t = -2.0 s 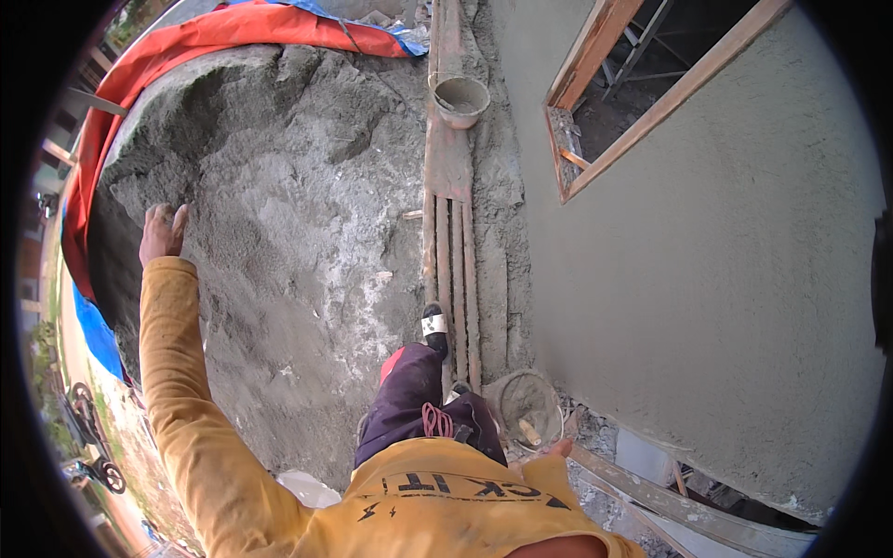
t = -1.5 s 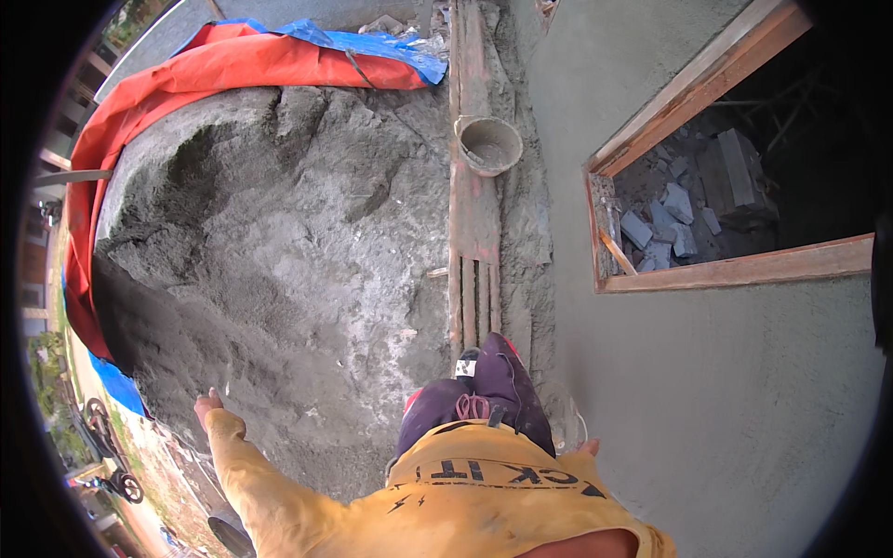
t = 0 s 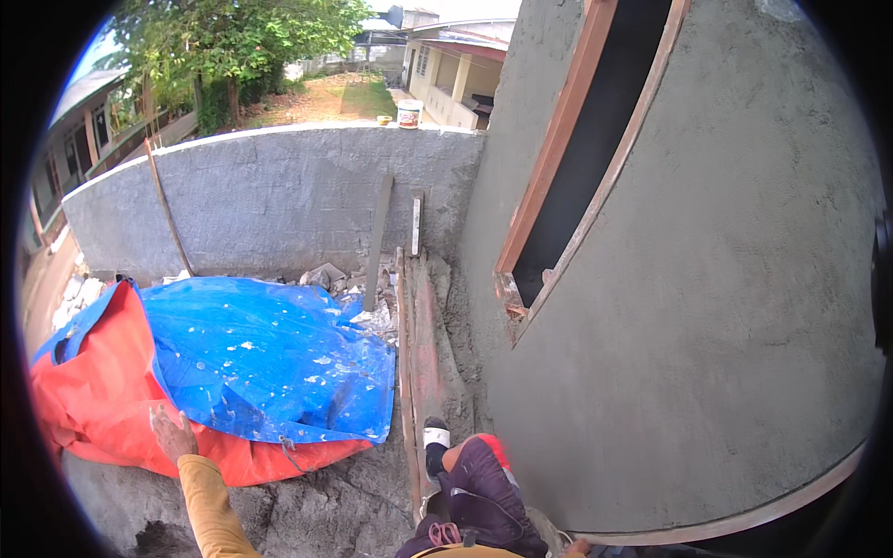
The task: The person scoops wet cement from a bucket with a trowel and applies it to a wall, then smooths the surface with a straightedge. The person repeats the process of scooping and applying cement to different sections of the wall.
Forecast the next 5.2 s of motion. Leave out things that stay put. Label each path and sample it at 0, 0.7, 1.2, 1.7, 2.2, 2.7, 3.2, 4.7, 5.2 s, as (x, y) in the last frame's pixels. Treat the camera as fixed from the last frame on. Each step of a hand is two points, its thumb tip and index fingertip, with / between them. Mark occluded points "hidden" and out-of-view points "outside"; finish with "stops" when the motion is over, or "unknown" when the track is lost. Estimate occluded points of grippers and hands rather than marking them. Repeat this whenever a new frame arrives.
bucket of wet cement with a trowel in it: (541, 530) (514, 475) (480, 408) (454, 346) (420, 274) (412, 265) stops
left hand: (176, 415)/(156, 405) (179, 309)/(162, 296) (226, 264)/(209, 250) (253, 365)/(235, 361) (293, 440)/(282, 449) (357, 406)/(354, 419) (362, 311)/(356, 319) (353, 323)/(348, 333) (398, 264)/(393, 270)
right hand: (584, 532)/(565, 540) (545, 476)/(533, 485) (521, 390)/(511, 399) (462, 324)/(464, 341) (421, 264)/(427, 270) (412, 258)/(418, 262) (459, 182)/(451, 193) (503, 324)/(507, 341) (516, 292)/(519, 305)

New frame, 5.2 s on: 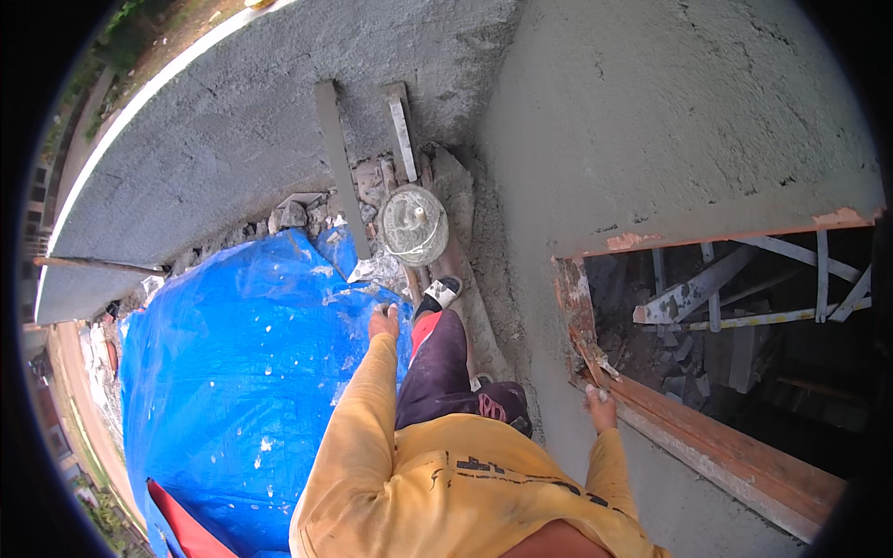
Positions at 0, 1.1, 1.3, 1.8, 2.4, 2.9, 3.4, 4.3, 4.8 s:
wooden plastering float with white handle: (402, 134) (409, 122) (457, 154) (543, 269) (542, 303) (535, 335) (530, 326) (528, 340) (533, 338)
left hand: (393, 306)/(387, 308) (408, 113)/(390, 114) (441, 127)/(439, 126) (523, 228)/(528, 228) (528, 253)/(529, 249) (528, 300)/(521, 301) (522, 289)/(514, 284) (515, 299)/(512, 301) (517, 292)/(515, 292)
right hand: (589, 389)/(589, 394) (503, 321)/(503, 324) (495, 294)/(492, 290) (546, 306)/(542, 298) (554, 359)/(550, 350) (552, 389)/(548, 383) (546, 375)/(541, 370) (539, 384)/(535, 382) (546, 380)/(540, 377)

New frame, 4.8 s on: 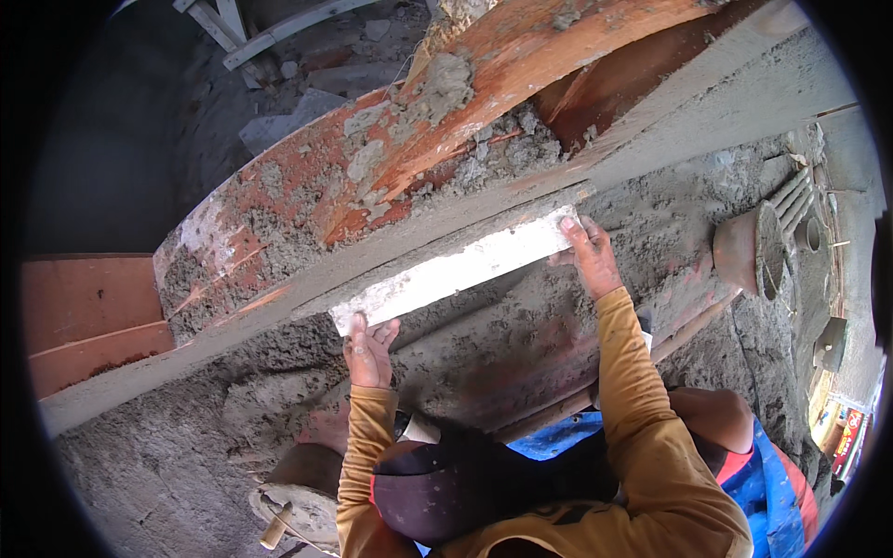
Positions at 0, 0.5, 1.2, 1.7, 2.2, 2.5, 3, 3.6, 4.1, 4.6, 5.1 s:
wooden plastering float with white handle: (455, 268) (453, 266) (441, 271) (326, 318) (343, 310) (454, 267) (525, 285) (560, 217) (393, 301) (474, 267) (481, 310)
left hand: (354, 319)/(364, 311) (371, 309)/(387, 307) (376, 305)/(388, 306) (269, 349)/(285, 343) (280, 345)/(295, 343) (388, 300)/(397, 301) (451, 333)/(453, 317) (209, 195)/(202, 175) (238, 199)/(223, 176) (239, 207)/(219, 176) (240, 272)/(204, 218)
right hand: (569, 217)/(561, 229) (566, 218)/(558, 226) (547, 224)/(546, 225) (388, 283)/(401, 285) (419, 275)/(425, 273) (548, 231)/(553, 234) (598, 269)/(579, 268) (597, 200)/(588, 216) (409, 295)/(419, 307) (482, 259)/(484, 255) (491, 306)/(493, 308)

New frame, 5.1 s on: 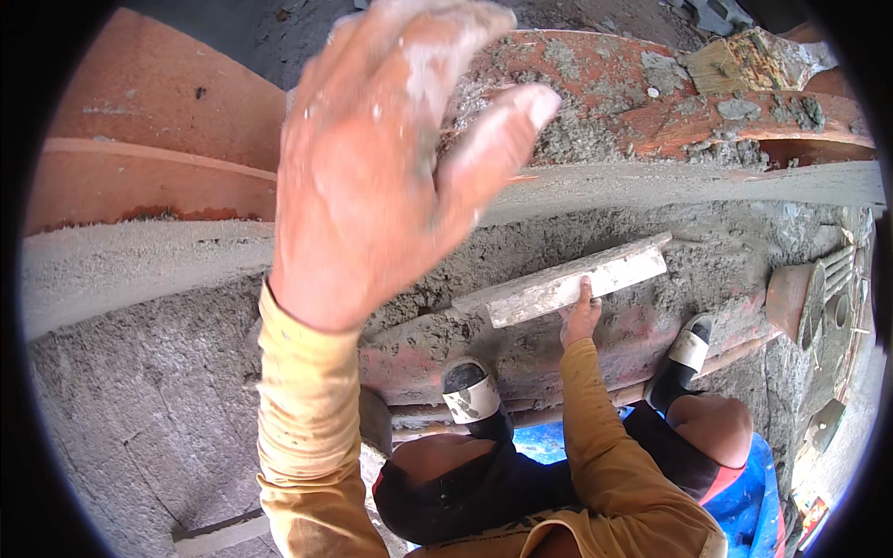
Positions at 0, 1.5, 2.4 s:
wooden plastering float with white handle: (575, 282) (538, 237) (599, 233)
left hand: (526, 129)/(514, 39) (486, 240)/(503, 244) (538, 246)/(552, 246)
right hand: (590, 279)/(584, 283) (618, 225)/(634, 218) (692, 233)/(691, 224)

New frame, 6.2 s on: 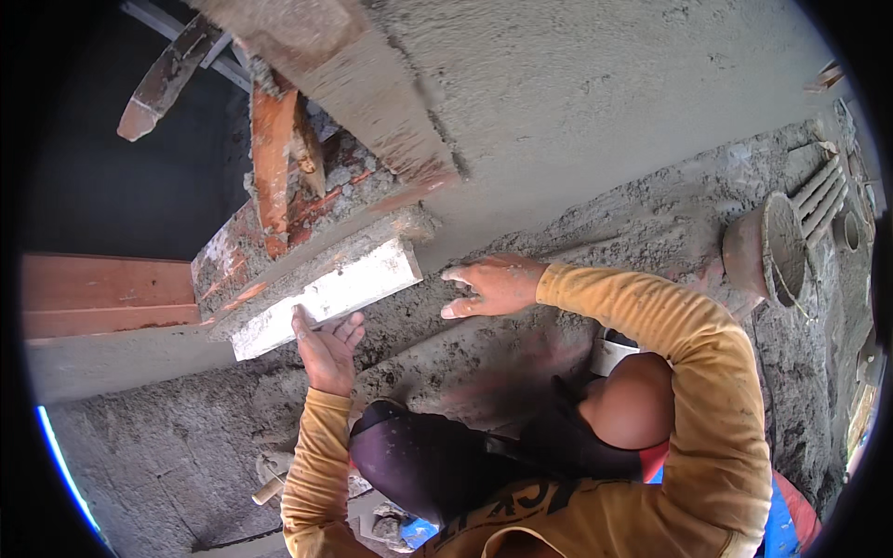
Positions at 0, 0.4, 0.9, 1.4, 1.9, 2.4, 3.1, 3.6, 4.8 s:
wooden plastering float with white handle: (326, 290) (531, 210) (665, 253) (752, 179) (758, 190) (742, 198) hidden hidden hidden
left hand: (292, 311)/(308, 300) (488, 229)/(494, 223) (631, 303)/(624, 314) (596, 329)/(582, 318) (592, 325)/(576, 310) (605, 323)/(586, 310) (549, 401)/(541, 387) outside unknown
right hand: (455, 320)/(460, 281) (565, 231)/(550, 218) (706, 264)/(707, 263) (763, 182)/(769, 179) (759, 187)/(771, 190) (763, 215)/(766, 189) unknown

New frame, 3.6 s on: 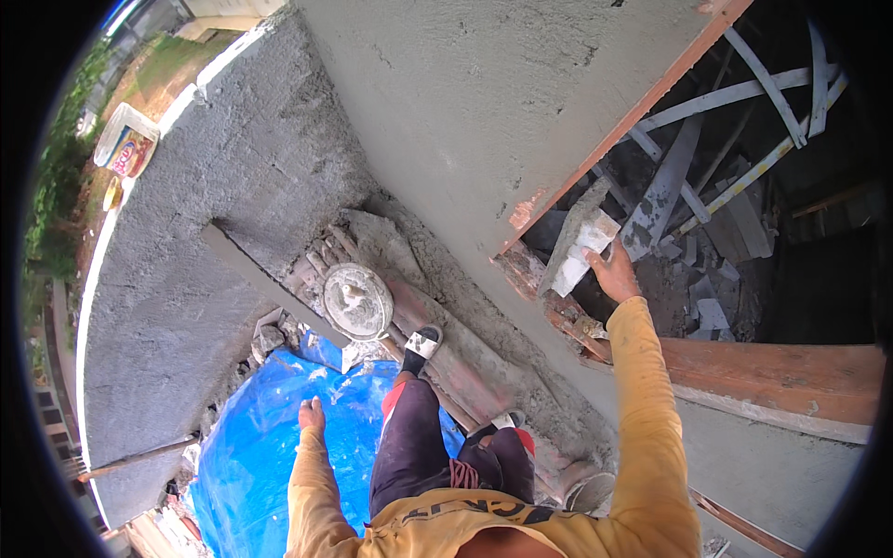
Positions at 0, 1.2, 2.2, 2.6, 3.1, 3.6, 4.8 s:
left hand: (319, 396)/(318, 402) outside outside (436, 369)/(441, 366) (376, 234)/(430, 215) (310, 192)/(327, 190) (418, 294)/(418, 292)
right hand: (590, 254)/(609, 234) (576, 365)/(593, 357) (597, 398)/(603, 400) (591, 388)/(590, 387) (483, 305)/(496, 261) (536, 330)/(544, 332) (593, 425)/(592, 428)

